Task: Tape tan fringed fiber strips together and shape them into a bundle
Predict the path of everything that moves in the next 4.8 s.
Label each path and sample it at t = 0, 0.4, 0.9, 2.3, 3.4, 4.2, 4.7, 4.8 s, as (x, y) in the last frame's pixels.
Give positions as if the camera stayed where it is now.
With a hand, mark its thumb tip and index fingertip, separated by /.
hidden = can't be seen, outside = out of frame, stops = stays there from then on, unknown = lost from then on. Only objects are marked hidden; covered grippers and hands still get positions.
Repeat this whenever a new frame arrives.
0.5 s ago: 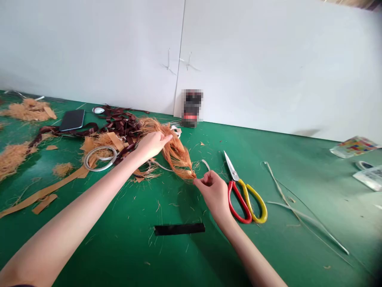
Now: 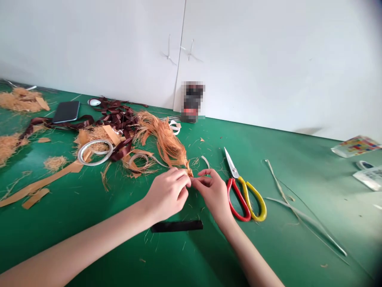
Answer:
left hand: (186, 185)/(190, 190) (189, 181)/(189, 173) (186, 177)/(185, 177) (185, 177)/(180, 173) (184, 174)/(176, 173) (184, 176)/(173, 174) stops
right hand: (191, 176)/(201, 176) (193, 175)/(202, 175) (188, 178)/(196, 175) (188, 177)/(186, 176) (186, 178)/(200, 175) (186, 179)/(197, 171) stops

